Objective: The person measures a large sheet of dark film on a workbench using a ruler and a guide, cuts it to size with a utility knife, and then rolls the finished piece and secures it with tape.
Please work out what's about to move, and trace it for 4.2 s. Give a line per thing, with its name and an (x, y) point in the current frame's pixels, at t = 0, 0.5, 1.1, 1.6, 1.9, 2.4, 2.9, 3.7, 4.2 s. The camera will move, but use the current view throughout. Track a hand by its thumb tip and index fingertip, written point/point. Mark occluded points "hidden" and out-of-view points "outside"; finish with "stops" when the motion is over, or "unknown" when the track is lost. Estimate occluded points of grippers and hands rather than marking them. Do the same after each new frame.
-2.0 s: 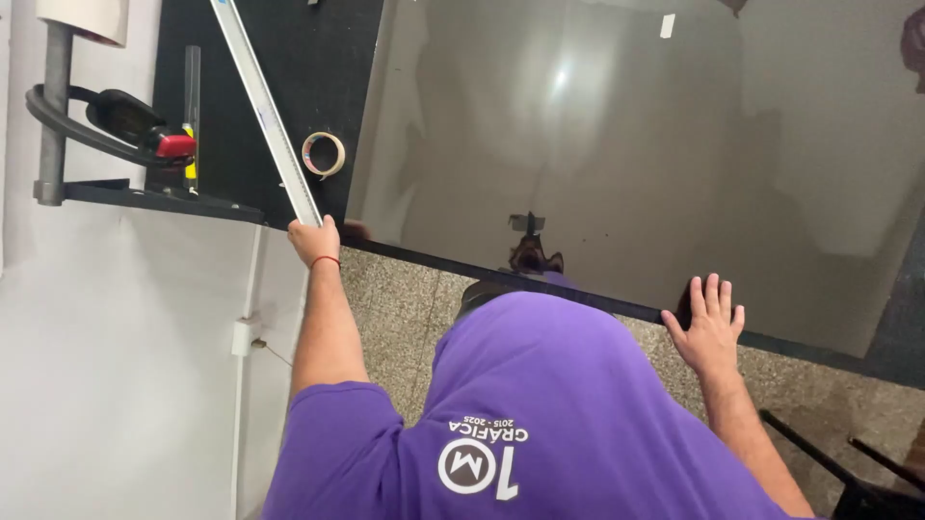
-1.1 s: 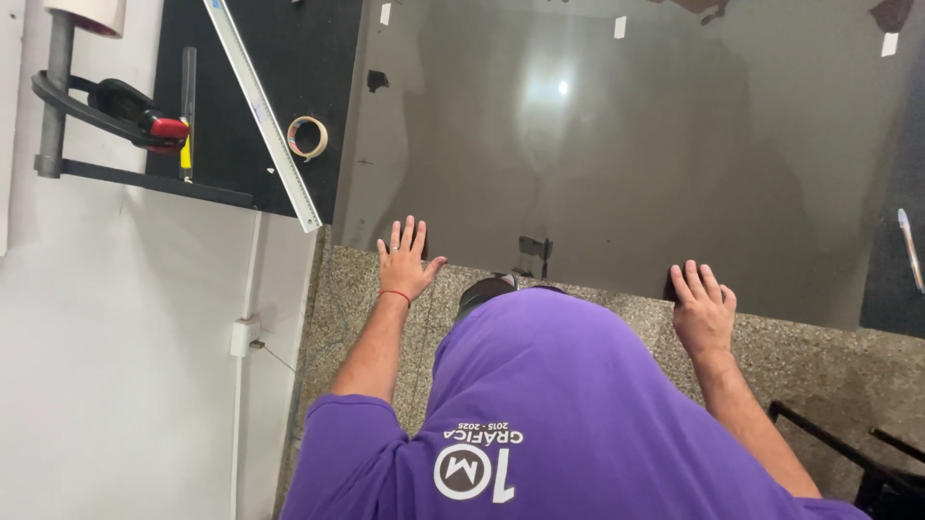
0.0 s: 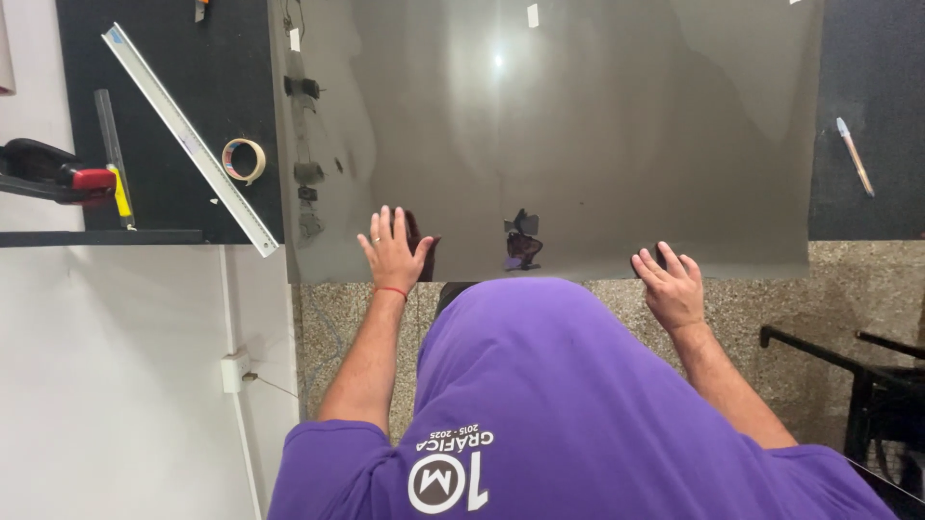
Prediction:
large dark glossy film sheet: (546, 137) (540, 144) (542, 154) (543, 155) (532, 141) (540, 139) (547, 136) (541, 110) (536, 112)
left hand: (434, 239)/(399, 209) (451, 247)/(428, 210) (453, 263)/(429, 225) (455, 265)/(425, 237) (468, 239)/(445, 202) (472, 265)/(450, 224) (474, 270)/(448, 235) (466, 249)/(456, 220) (469, 239)/(451, 220)
right hand: (650, 273)/(631, 256) (646, 283)/(627, 267) (629, 224)/(654, 190) (628, 256)/(652, 219) (627, 269)/(649, 232) (630, 240)/(657, 206) (638, 262)/(660, 236) (627, 227)/(642, 214) (591, 86)/(591, 48)

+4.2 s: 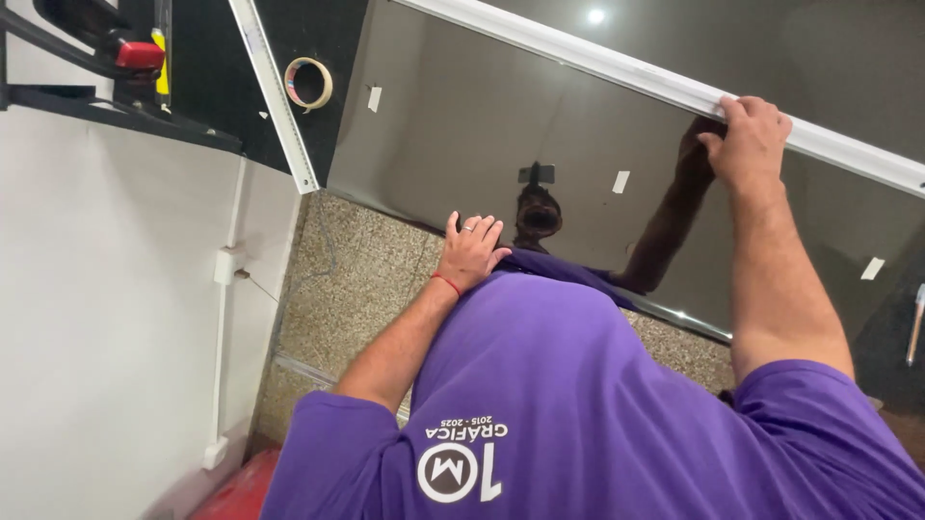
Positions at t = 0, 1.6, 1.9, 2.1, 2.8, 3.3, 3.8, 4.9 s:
large dark glossy film sheet: (636, 152) (577, 174) stops
long white straightedge guide: (665, 87) (594, 301) (330, 251) (467, 193) (484, 80) (499, 23) (526, 32) (539, 43)
left hand: (511, 250)/(500, 223) (697, 201)/(696, 216) (453, 142)/(473, 137) (421, 148)/(401, 102) (396, 133)/(350, 95) (402, 114)/(349, 89) stops

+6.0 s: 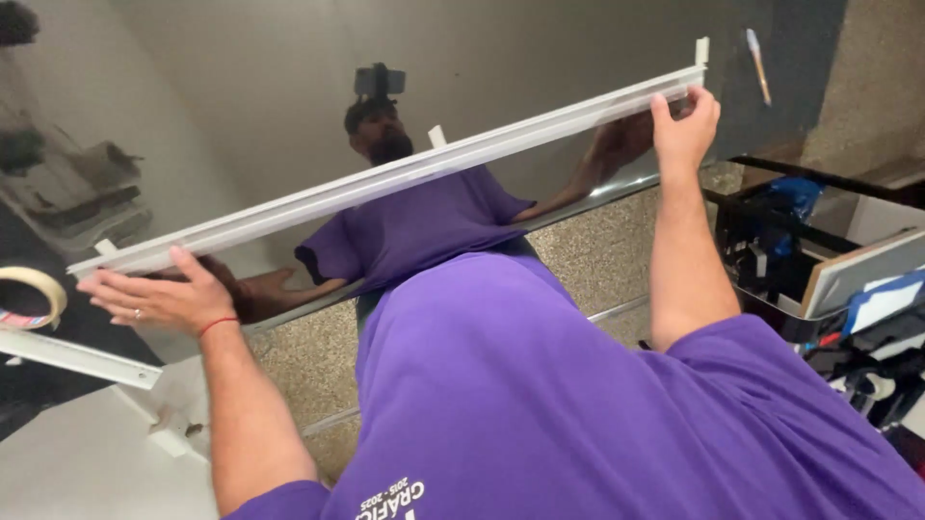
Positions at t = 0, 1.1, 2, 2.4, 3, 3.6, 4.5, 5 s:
long white straightedge guide: (412, 170) (419, 164) (423, 163) (421, 163) (421, 160) (413, 166) (262, 202) (269, 200)
left hand: (169, 245)/(94, 277) (169, 247)/(95, 273) (171, 249)/(96, 273) (173, 247)/(100, 272) (177, 246)/(104, 271) (225, 229)/(110, 269) (249, 203)/(136, 229) (259, 201)/(127, 233)
right hand: (658, 96)/(691, 86) (670, 78)/(702, 60) (669, 78)/(701, 58) (670, 80)/(703, 59) (671, 75)/(706, 55) (367, 55)/(350, 16) unknown

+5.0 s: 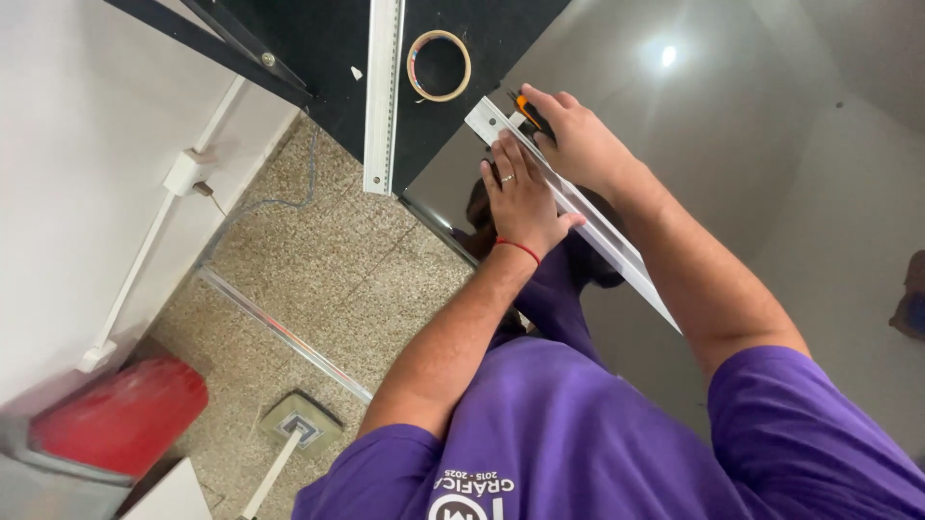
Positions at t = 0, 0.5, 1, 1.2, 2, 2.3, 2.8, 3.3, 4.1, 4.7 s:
long white straightedge guide: (607, 240) (602, 243) (622, 263) (633, 271) (671, 307) (663, 303) (730, 359) (745, 369) (745, 365) (753, 378)
orange and black utility knife: (532, 116) (509, 113) (541, 150) (579, 190) (696, 308) (696, 311) (715, 328) (708, 318) (717, 315) (725, 330)
left hand: (583, 222)/(520, 138) (586, 221)/(523, 136) (583, 221)/(520, 139) (582, 217)/(515, 139) (582, 221)/(515, 141) (584, 218)/(534, 163) (722, 367)/(688, 314) (725, 363)/(692, 309) (727, 364)/(693, 310) (719, 360)/(686, 307)
right hand: (547, 133)/(528, 89) (520, 137)/(511, 99) (552, 172)/(542, 135) (598, 222)/(581, 174) (712, 332)/(694, 295) (719, 348)/(695, 297) (735, 356)/(703, 304) (724, 334)/(708, 322) (733, 333)/(709, 311) (758, 351)/(721, 309)

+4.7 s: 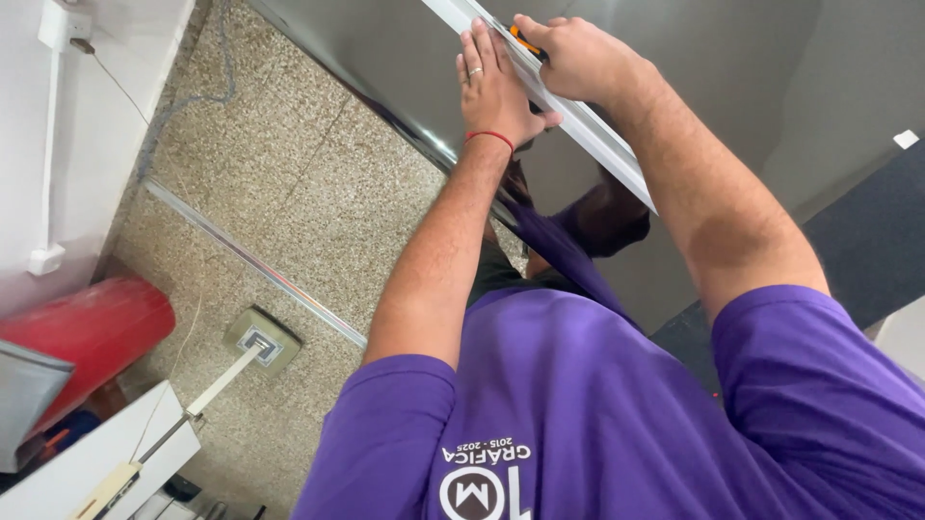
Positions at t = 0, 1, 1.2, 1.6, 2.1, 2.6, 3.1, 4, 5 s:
large dark glossy film sheet: (607, 123) (607, 123) (531, 69) (537, 61) (525, 42) (509, 34) (515, 43) (507, 69) (530, 100)
long white straightedge guide: (593, 134) (515, 81) (506, 72) (502, 56) (497, 63) (496, 56) (494, 53) (489, 47) (548, 142)
orange and black utility knife: (526, 42) outside outside outside outside outside (718, 245) (831, 289) (831, 289)
left hand: (559, 122)/(489, 30) (548, 136)/(487, 39) (540, 138)/(481, 40) (543, 137)/(485, 39) outside outside outside (484, 117)/(439, 21) (483, 136)/(434, 56)
right hand: (564, 63)/(521, 18) (521, 19)/outside (518, 12)/outside (523, 5)/outside outside outside (701, 238)/(727, 247) (754, 312)/(766, 312) (682, 256)/(699, 270)

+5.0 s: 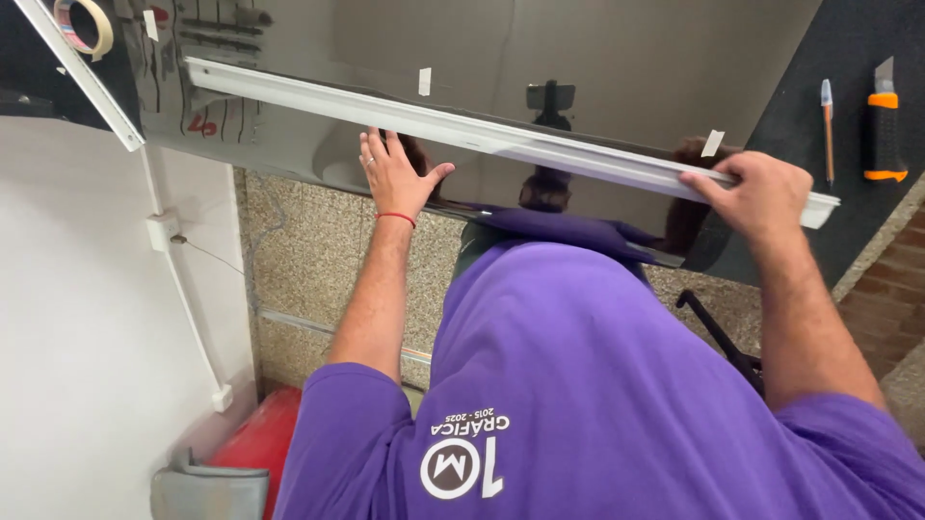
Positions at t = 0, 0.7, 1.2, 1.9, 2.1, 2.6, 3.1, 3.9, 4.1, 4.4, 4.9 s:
long white straightedge guide: (506, 142) (633, 180) (639, 180) (676, 180) (665, 178) (664, 178) (664, 178) (653, 176) (653, 172) (646, 170) (584, 152)
orange and black utility knife: (883, 127) (883, 127) (883, 127) (883, 127) (883, 127) (883, 127) (883, 127) (870, 129) (859, 98) (557, 102) (454, 94)
left hand: (454, 165)/(386, 128) (404, 123)/(363, 105) (418, 108)/(366, 98) (421, 108)/(372, 98) (420, 109)/(375, 99) (465, 133)/(378, 98) (466, 132)/(380, 98) (498, 129)/(421, 112) (522, 135)/(425, 112) (529, 129)/(445, 107) (549, 140)/(451, 101)
right hand: (684, 174)/(713, 178) (833, 237)/(861, 254) unknown

